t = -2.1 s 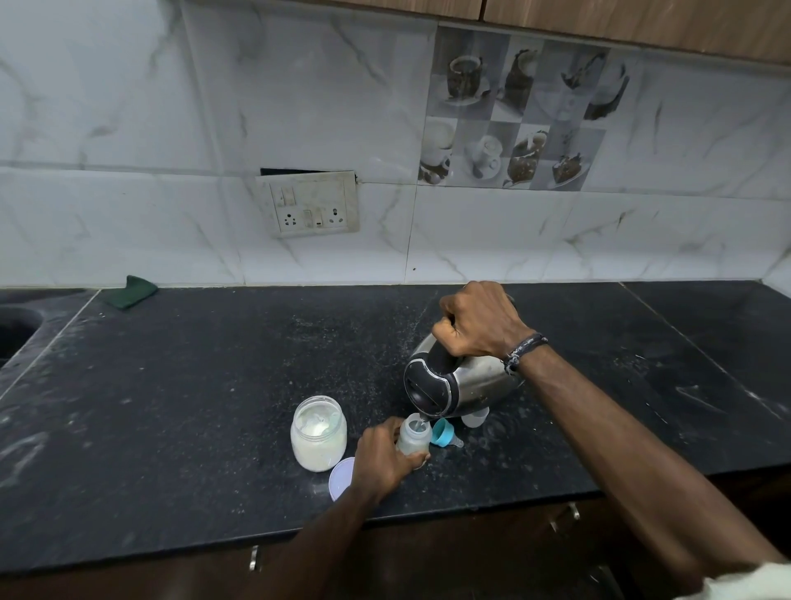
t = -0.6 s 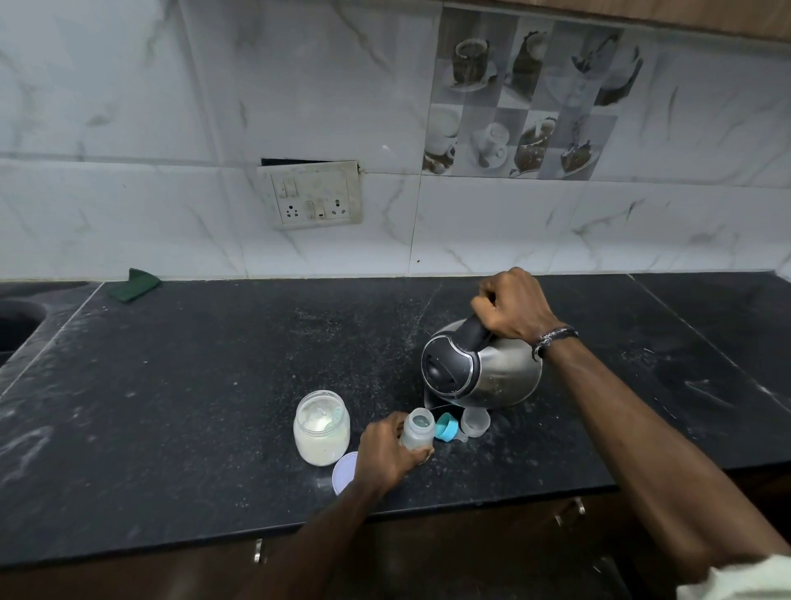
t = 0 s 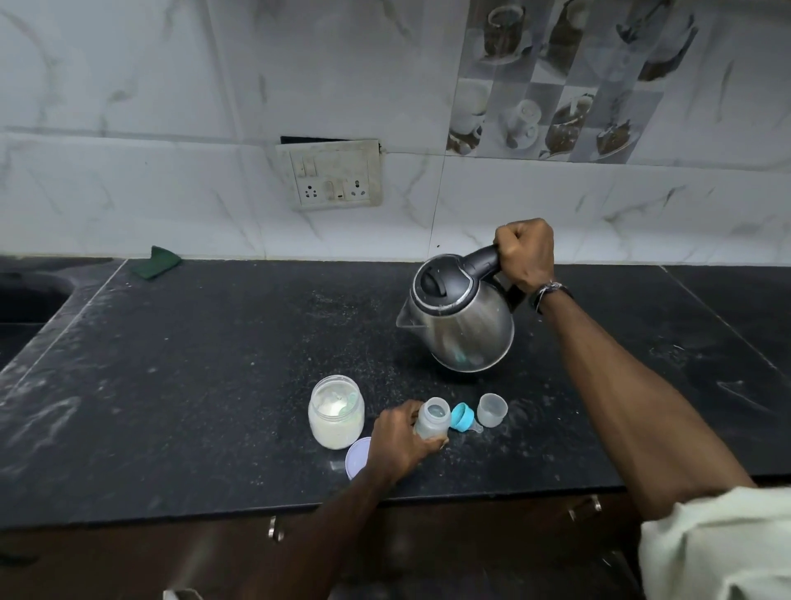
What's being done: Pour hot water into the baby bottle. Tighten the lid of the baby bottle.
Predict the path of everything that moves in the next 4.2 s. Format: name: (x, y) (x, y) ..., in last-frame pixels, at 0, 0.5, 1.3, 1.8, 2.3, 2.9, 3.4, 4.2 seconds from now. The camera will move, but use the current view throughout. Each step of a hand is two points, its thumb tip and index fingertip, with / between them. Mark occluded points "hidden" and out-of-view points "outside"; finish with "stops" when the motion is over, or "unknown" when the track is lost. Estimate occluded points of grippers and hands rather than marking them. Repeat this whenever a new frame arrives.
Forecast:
stainless steel electric kettle: (462, 317) (401, 301) (380, 278) (378, 265) stops
blue bottle lid with nipple: (462, 418) (462, 418) (462, 418) (462, 418) (462, 418) (460, 416) (456, 408) (432, 406)
right hand: (499, 238)/(514, 254) (464, 250)/(465, 268) (435, 240)/(429, 255) (429, 230)/(421, 242) (444, 262)/(439, 264) (464, 421)/(465, 397) (455, 416)/(454, 394) (437, 425)/(435, 395)

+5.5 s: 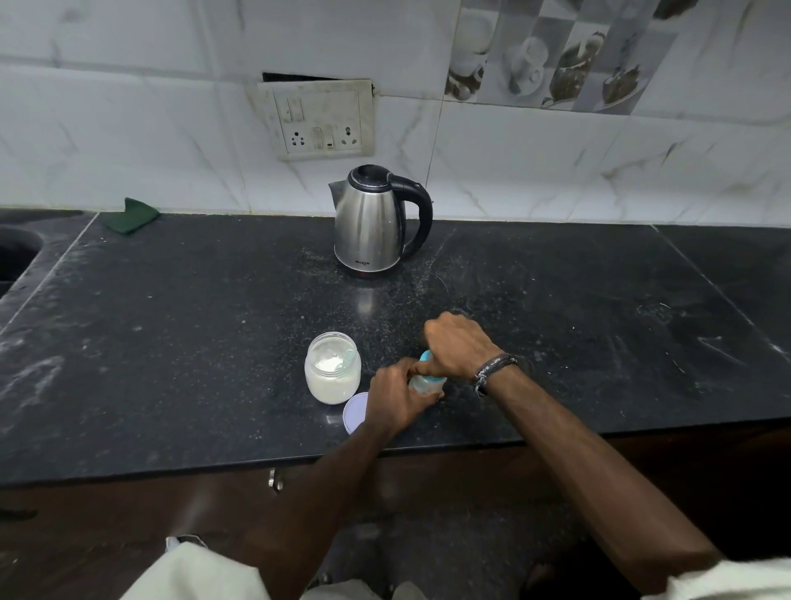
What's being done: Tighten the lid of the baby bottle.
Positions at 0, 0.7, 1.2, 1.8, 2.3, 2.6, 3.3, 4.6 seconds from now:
right hand: (411, 366)/(436, 342) (419, 371)/(434, 347) (438, 381)/(426, 352) (440, 374)/(433, 347) (401, 349)/(444, 350) (442, 377)/(434, 350) (432, 369)/(435, 347) (423, 376)/(432, 345)

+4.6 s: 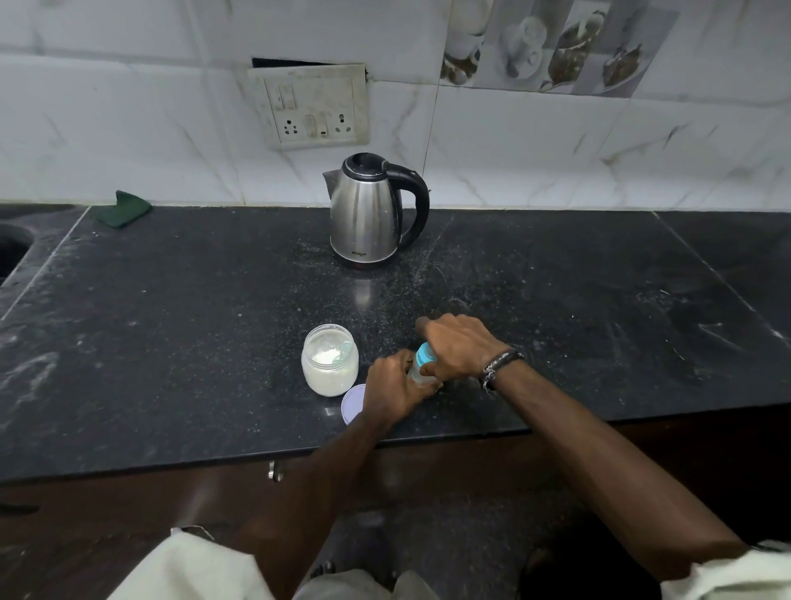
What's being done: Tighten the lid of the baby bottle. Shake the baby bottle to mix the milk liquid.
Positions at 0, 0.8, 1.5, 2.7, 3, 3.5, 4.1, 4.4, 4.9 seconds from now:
clear plastic bottle cap: hidden (491, 354) (475, 355) (431, 350) (429, 351) (429, 349) (428, 347) (437, 348) (435, 342)
left hand: (439, 378)/(417, 366) (444, 380)/(422, 367) (441, 384)/(417, 359) (442, 382)/(416, 362) (445, 381)/(418, 361) (445, 382)/(419, 362) (445, 381)/(419, 362) (439, 391)/(418, 349) (311, 335)/(299, 303)
right hand: (420, 368)/(430, 336) (411, 347)/(436, 343) (466, 373)/(484, 340) (445, 357)/(419, 337) (441, 354)/(431, 340) (429, 368)/(434, 339) (414, 334)/(442, 335) (409, 332)/(452, 366) (417, 385)/(436, 346)

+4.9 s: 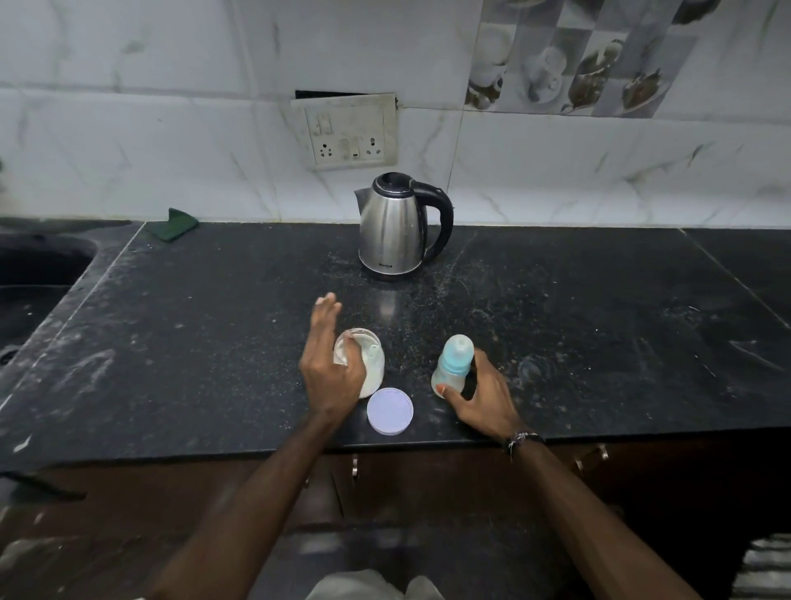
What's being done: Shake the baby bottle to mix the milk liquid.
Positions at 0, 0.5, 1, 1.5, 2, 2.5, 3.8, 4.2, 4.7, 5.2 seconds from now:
clear baby bottle: (449, 377) (449, 348) (443, 353) (435, 338) (447, 352) (436, 342) (438, 329) (431, 334) (436, 339) (437, 345)
blue bottle lid with nipple: (456, 361) (467, 325) (441, 320) (452, 306) (450, 318) (451, 307) (456, 291) (447, 296) (452, 302) (448, 305)
clear plastic bottle cap: (459, 348) (479, 310) (440, 301) (460, 288) (451, 298) (458, 289) (463, 274) (454, 280) (459, 286) (452, 288)
left hand: (342, 336)/(333, 306) (314, 381)/(306, 365) stops
right hand: (441, 388)/(459, 353) (443, 351)/(459, 340) (425, 350)/(444, 330) (431, 346)/(443, 328) (429, 346)/(444, 331) (432, 341)/(442, 328) (441, 311)/(440, 307) (435, 314)/(435, 312) (440, 318)/(441, 320) (441, 324)/(438, 319)

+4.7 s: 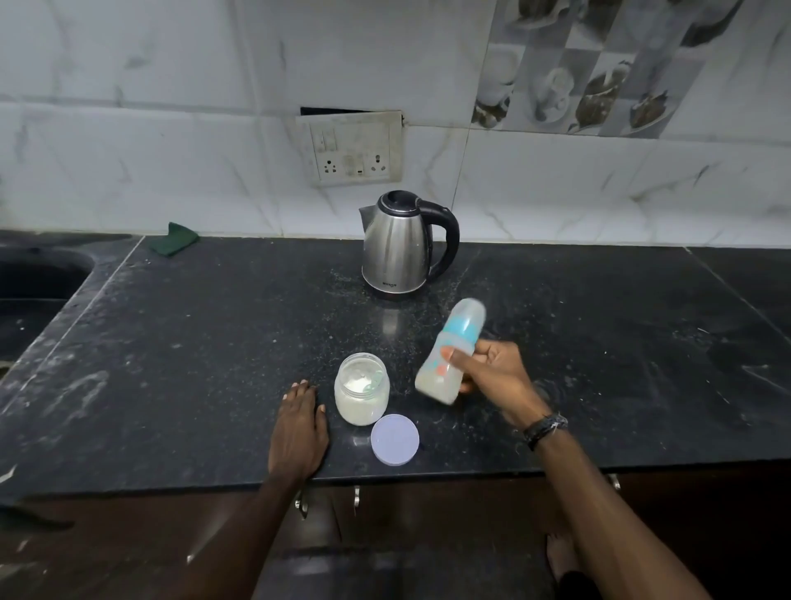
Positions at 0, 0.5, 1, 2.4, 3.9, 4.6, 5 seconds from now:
right hand: (449, 346)/(450, 347) (451, 353)/(447, 346) (443, 359)/(441, 348) (449, 343)/(451, 338) (436, 358)/(443, 344) (446, 350)/(447, 343) (455, 339)/(456, 339)

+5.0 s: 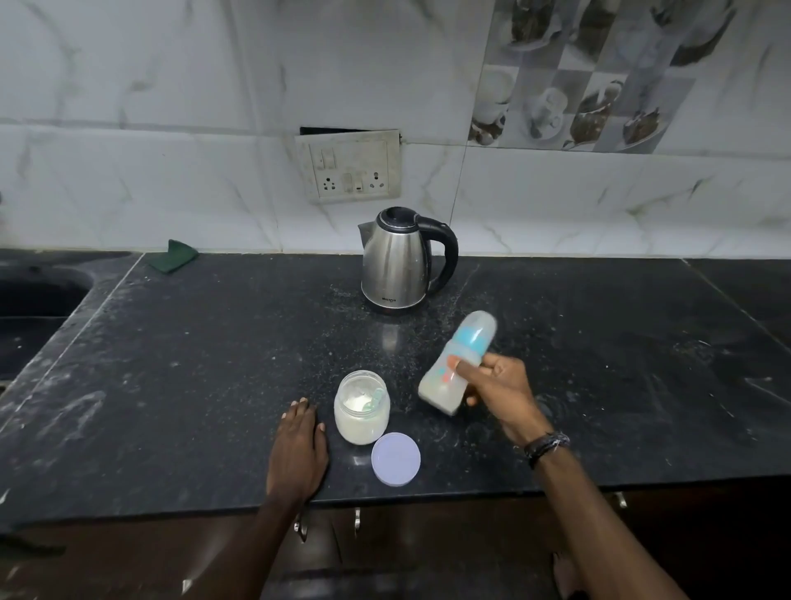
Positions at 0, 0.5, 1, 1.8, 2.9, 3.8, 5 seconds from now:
clear baby bottle: (450, 377) (450, 367) (445, 377) (441, 385) (441, 398) (445, 393) (455, 359)
blue bottle lid with nipple: (471, 339) (478, 336) (465, 339) (455, 348) (442, 362) (448, 356) (483, 330)
clear plastic bottle cap: (480, 325) (489, 322) (474, 324) (463, 328) (443, 341) (449, 336) (495, 317)
right hand: (455, 357)/(456, 356) (459, 350)/(457, 351) (456, 351)/(452, 354) (441, 376)/(445, 362) (425, 384)/(442, 365) (429, 377)/(443, 365) (464, 337)/(460, 351)

